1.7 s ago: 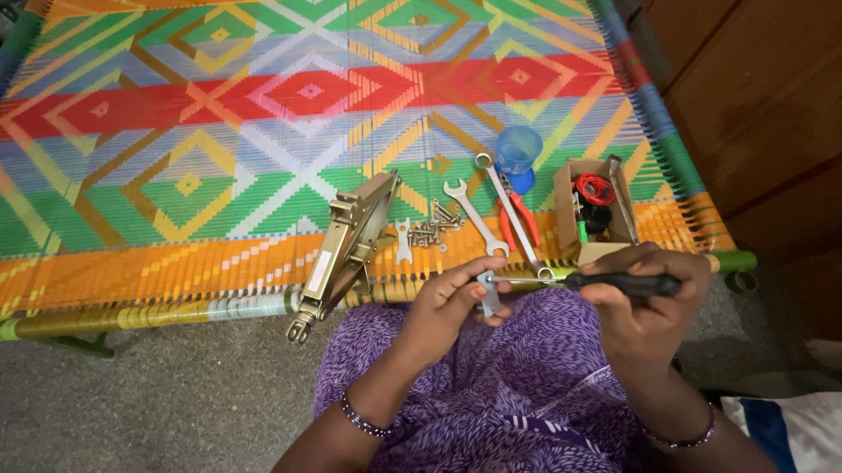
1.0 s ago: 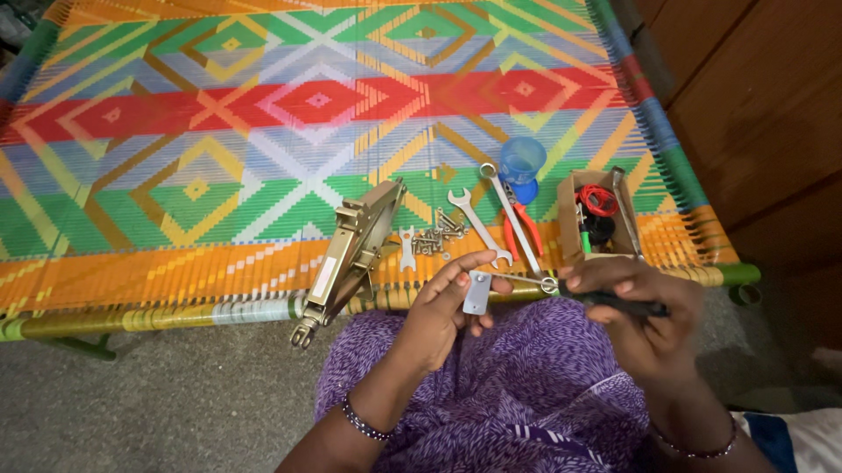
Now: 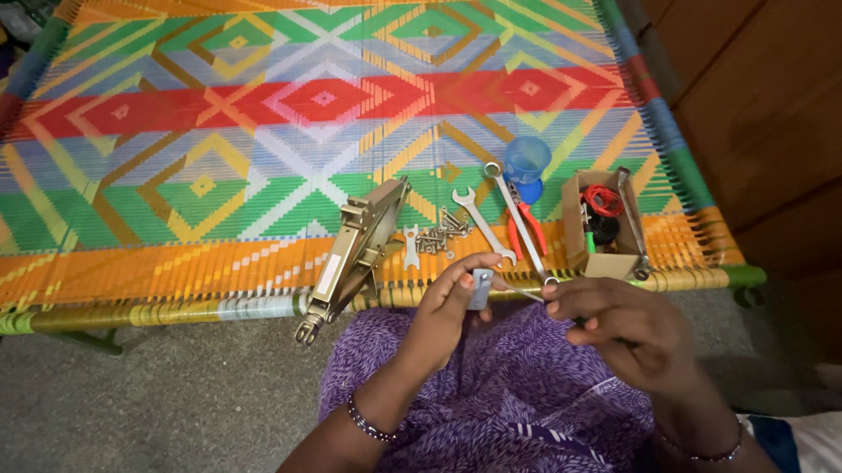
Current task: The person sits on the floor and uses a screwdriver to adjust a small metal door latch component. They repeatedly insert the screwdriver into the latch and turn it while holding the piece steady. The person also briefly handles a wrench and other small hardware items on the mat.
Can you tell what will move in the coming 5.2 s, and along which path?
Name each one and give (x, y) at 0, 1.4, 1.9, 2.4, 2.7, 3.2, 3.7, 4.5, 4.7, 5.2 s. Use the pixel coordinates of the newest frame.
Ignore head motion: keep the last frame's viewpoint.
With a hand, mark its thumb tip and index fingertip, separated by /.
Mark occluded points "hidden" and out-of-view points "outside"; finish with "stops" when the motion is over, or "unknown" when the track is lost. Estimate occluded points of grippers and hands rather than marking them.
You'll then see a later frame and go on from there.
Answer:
black-handled screwdriver: (563, 309) (554, 297) (555, 298) (553, 298) (547, 303) (553, 303) (559, 295) (560, 299) (554, 303) (559, 292)
left hand: (471, 274)/(496, 260) (460, 265)/(486, 253) (456, 267)/(481, 252) (458, 268)/(484, 251) (461, 268)/(486, 252) (464, 273)/(487, 254) (463, 274)/(478, 245) (467, 275)/(490, 255) (466, 274)/(491, 262) (464, 275)/(488, 266)
right hand: (573, 325)/(583, 323) (553, 332)/(591, 301) (563, 325)/(598, 306) (576, 313)/(588, 314) (573, 323)/(584, 320) (579, 326)/(593, 322) (568, 311)/(609, 296) (567, 307)/(607, 301) (566, 318)/(598, 309) (576, 316)/(606, 289)

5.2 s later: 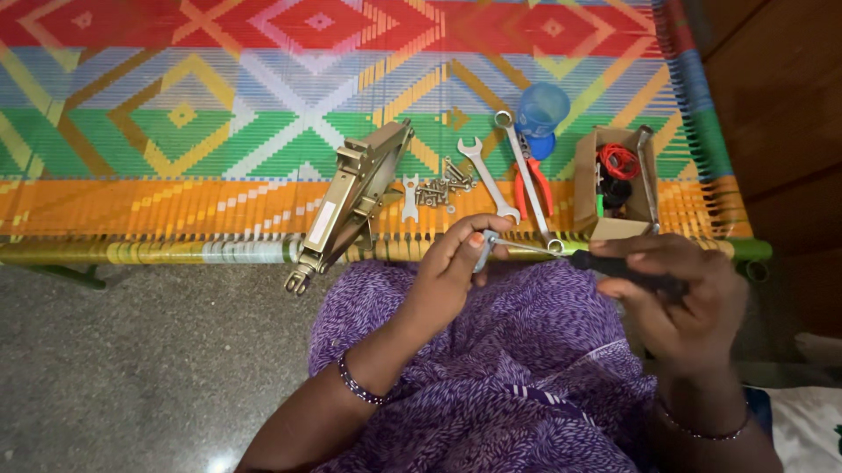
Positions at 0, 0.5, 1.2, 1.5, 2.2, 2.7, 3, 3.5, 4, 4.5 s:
black-handled screwdriver: (588, 261) (588, 272) (585, 282) (594, 269) (591, 269) (575, 281) stops
left hand: (479, 236)/(504, 228) (480, 238)/(501, 223) (484, 238)/(508, 226) (491, 241)/(506, 223) (472, 229)/(499, 212) stops
right hand: (603, 288)/(642, 261) (594, 307)/(632, 273) (581, 317)/(601, 289) (591, 302)/(637, 268) (607, 304)/(630, 291) (608, 317)/(616, 328) (601, 316)/(607, 324) (611, 329)/(593, 334) (606, 337)/(595, 340) (618, 335)/(603, 335)

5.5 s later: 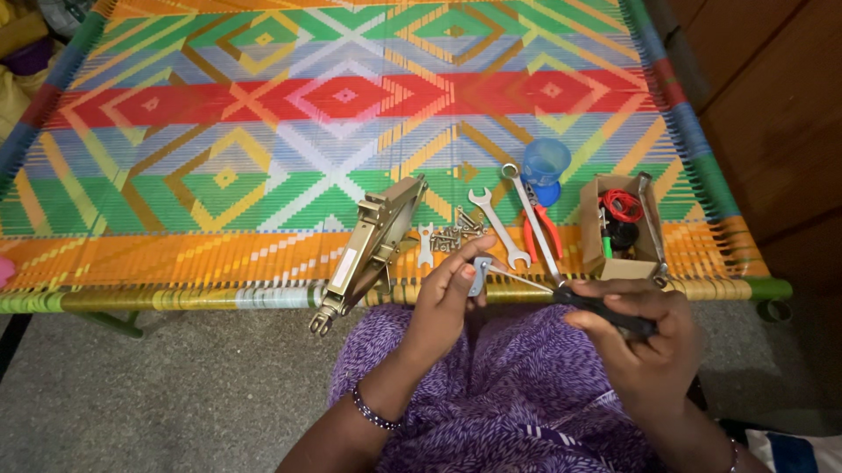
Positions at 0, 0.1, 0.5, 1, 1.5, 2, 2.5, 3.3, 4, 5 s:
black-handled screwdriver: (571, 298) (572, 299) (559, 304) (560, 298) (582, 279) (580, 299) (576, 304) (581, 306) (583, 306) (577, 294)
left hand: (471, 268)/(489, 242) (475, 267)/(493, 242) (470, 264)/(489, 244) (469, 265)/(487, 242) (485, 281)/(495, 253) stops
right hand: (578, 318)/(618, 301) (577, 316)/(620, 301) (566, 337)/(589, 307) (561, 323)/(595, 295) (606, 279)/(629, 267) (587, 327)/(613, 301) (588, 339)/(612, 311) (593, 340)/(618, 311) (594, 346)/(621, 314) (590, 318)/(610, 292)

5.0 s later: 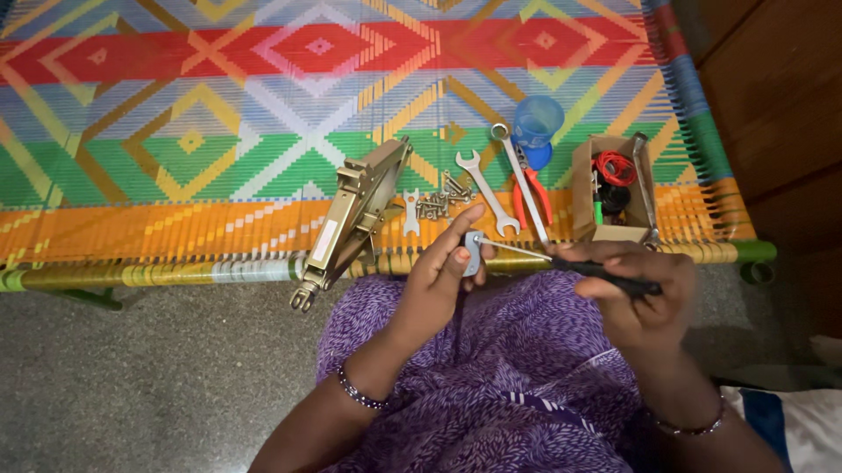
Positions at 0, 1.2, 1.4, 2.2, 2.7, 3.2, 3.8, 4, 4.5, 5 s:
black-handled screwdriver: (570, 264) (538, 237) (529, 255) (518, 253) (518, 261) (521, 277) (523, 260) (525, 266) (528, 268) (531, 271)
small gray metal latch piece: (471, 254) (444, 227) (446, 231) (449, 231) (446, 233) (452, 236) stops
left hand: (466, 249)/(477, 207) (443, 235)/(446, 186) (441, 233)/(450, 190) (456, 245)/(461, 194) (457, 246)/(462, 198) (457, 245)/(469, 207) (449, 233)/(465, 196) (451, 236)/(466, 196) (455, 240)/(465, 195) (457, 244)/(469, 198)
right hand: (583, 289)/(605, 262) (571, 248)/(575, 228) (550, 266)/(546, 252) (533, 282)/(513, 246) (528, 283)/(511, 253) (534, 269)/(506, 263) (531, 288)/(522, 251) (526, 288)/(519, 254) (531, 286)/(519, 254) (540, 289)/(524, 253)

